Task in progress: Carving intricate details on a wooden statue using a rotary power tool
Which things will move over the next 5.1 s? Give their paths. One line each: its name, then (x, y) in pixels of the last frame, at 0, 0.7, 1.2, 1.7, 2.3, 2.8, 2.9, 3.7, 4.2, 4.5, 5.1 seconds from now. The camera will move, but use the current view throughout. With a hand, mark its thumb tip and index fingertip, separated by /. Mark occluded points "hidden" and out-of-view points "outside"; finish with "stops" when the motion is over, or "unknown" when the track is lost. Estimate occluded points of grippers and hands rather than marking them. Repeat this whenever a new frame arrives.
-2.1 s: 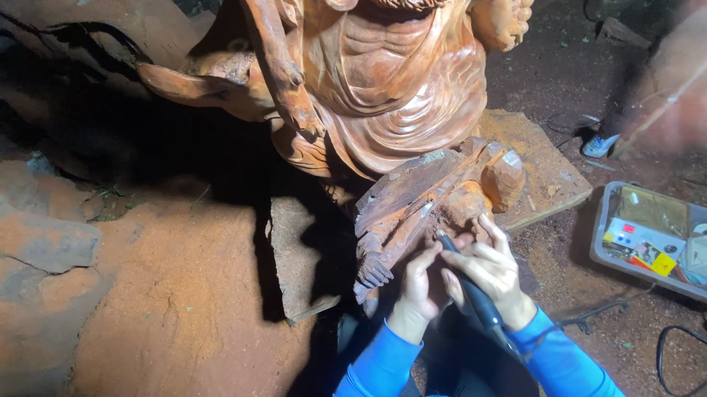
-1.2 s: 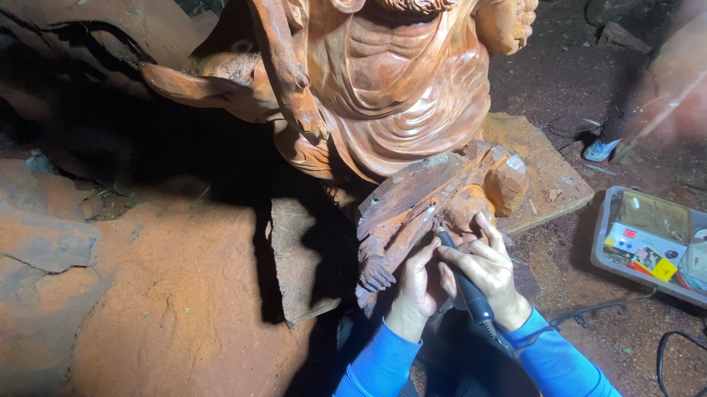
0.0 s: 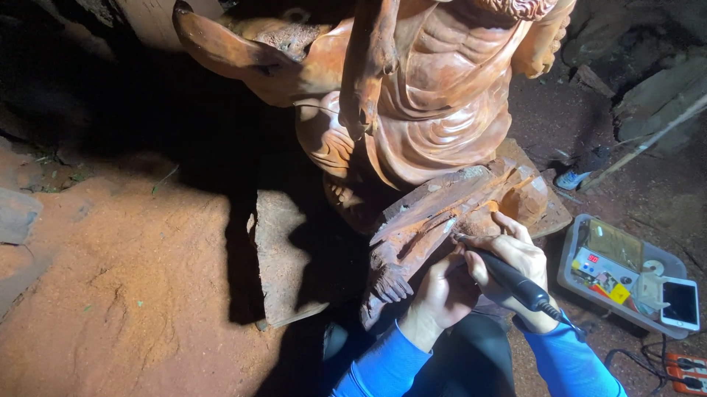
black corded rotary carving tool: (511, 278) (516, 282) (516, 282) (498, 344) (532, 270) (524, 267) (522, 269) (522, 280) stops
left hand: (461, 246)/(470, 260) (465, 244)/(483, 251) (466, 247)/(472, 256) (460, 287)/(491, 272) (475, 239)/(487, 256) (470, 238)/(475, 242) (470, 237)/(475, 242) (478, 246)/(483, 252) (476, 243)/(478, 250) (479, 249)/(478, 258) (481, 250)/(483, 260)
right hand: (471, 254)/(471, 245) (477, 255)/(477, 247) (474, 254)/(474, 242) (460, 317)/(469, 290) (490, 251)/(486, 240) (478, 247)/(477, 238) (478, 248)/(477, 239) (482, 253)/(484, 245) (481, 255)/(482, 248) stops

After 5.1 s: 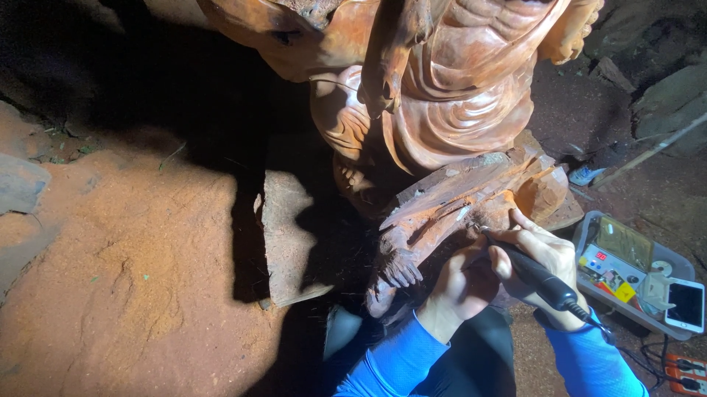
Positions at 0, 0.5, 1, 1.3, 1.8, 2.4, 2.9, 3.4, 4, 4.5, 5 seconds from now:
black corded rotary carving tool: (535, 273) (535, 277) (536, 281) (552, 321) (538, 294) (540, 293) (529, 335) (558, 355) (529, 307) (520, 302) (528, 305)
left hand: (493, 239)/(494, 250) (490, 248)/(494, 247) (495, 240)/(494, 251) (504, 269)/(524, 265) (490, 246)/(500, 254) (495, 243)/(503, 255) (493, 286)/(514, 274) (508, 297)/(531, 287) (481, 255)/(482, 254) (479, 252)/(485, 252) (486, 252)/(484, 261)
right hand: (493, 247)/(494, 241) (493, 251)/(493, 242) (494, 255)/(493, 244) (520, 293)/(521, 267) (494, 266)/(493, 248) (501, 267)/(498, 250) (501, 316)/(507, 287) (521, 316)/(525, 301) (494, 268)/(500, 251) (489, 264)/(495, 247) (497, 265)/(502, 249)

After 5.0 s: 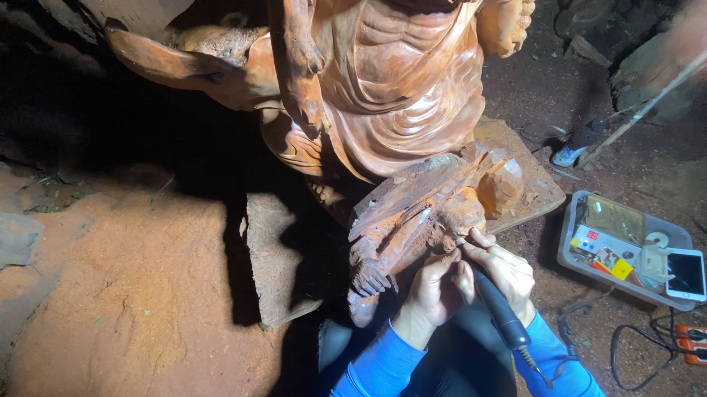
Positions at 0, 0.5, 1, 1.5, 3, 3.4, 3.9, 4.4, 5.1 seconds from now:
black corded rotary carving tool: (495, 301) (493, 292) (546, 285) (521, 266) (513, 290) (520, 293) (523, 289) (538, 285) (538, 281)
left hand: (459, 251)/(458, 260) (456, 257)/(462, 256) (477, 252)/(503, 235) (470, 240)/(484, 238) (465, 257)/(471, 255) (467, 253)/(472, 264) (467, 253)/(476, 254) (478, 248)/(493, 232) (478, 246)/(492, 235)
right hand: (461, 264)/(466, 248) (460, 258)/(464, 245) (490, 256)/(487, 242) (466, 245)/(471, 233) (466, 261)/(471, 243) (472, 256)/(475, 242) (476, 253)/(475, 240) (488, 253)/(487, 238) (489, 253)/(486, 234)

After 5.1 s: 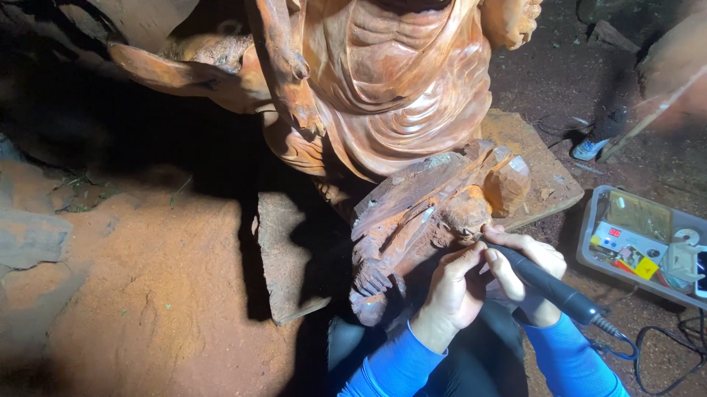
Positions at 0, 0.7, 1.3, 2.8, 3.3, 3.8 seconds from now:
black corded rotary carving tool: (541, 281) (500, 305) (510, 304) (522, 300) (509, 309) (495, 304)
left hand: (481, 245)/(496, 233) (461, 257)/(484, 237) (469, 254)/(488, 238) (471, 253)/(495, 233) (467, 258)/(489, 238) (461, 251)/(485, 236)
right hand: (490, 252)/(488, 233) (461, 266)/(468, 246) (471, 260)/(477, 246) (482, 260)/(480, 244) (471, 268)/(476, 251) (459, 263)/(466, 247)

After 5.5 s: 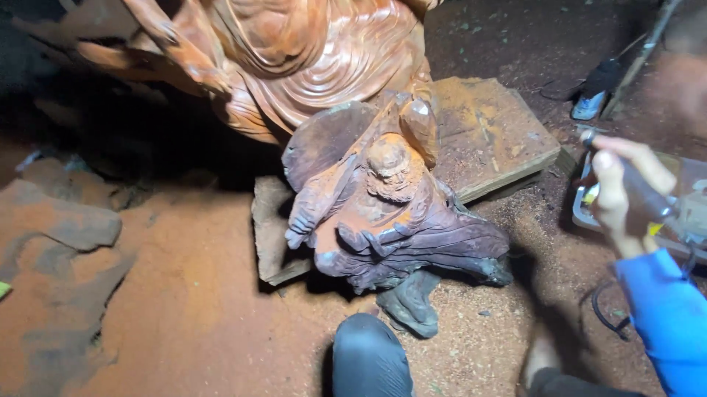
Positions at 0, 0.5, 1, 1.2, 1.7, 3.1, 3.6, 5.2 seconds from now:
black corded rotary carving tool: (635, 187) (589, 134) (558, 98) (587, 108) (537, 159) (484, 161) (486, 161) (482, 166)

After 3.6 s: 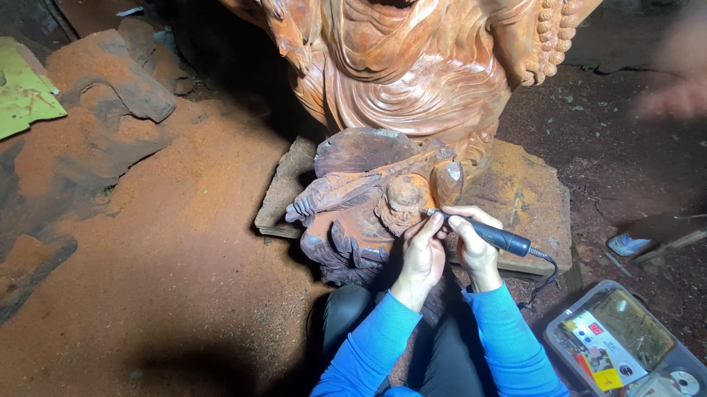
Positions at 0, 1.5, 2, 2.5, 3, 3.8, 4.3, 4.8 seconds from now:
right hand: (455, 218)/(450, 207) (463, 221)/(452, 205) (461, 223)/(452, 207) (460, 222)/(451, 206) (462, 222)/(454, 207) (461, 223)/(453, 207) (468, 229)/(457, 213) (463, 226)/(453, 210)

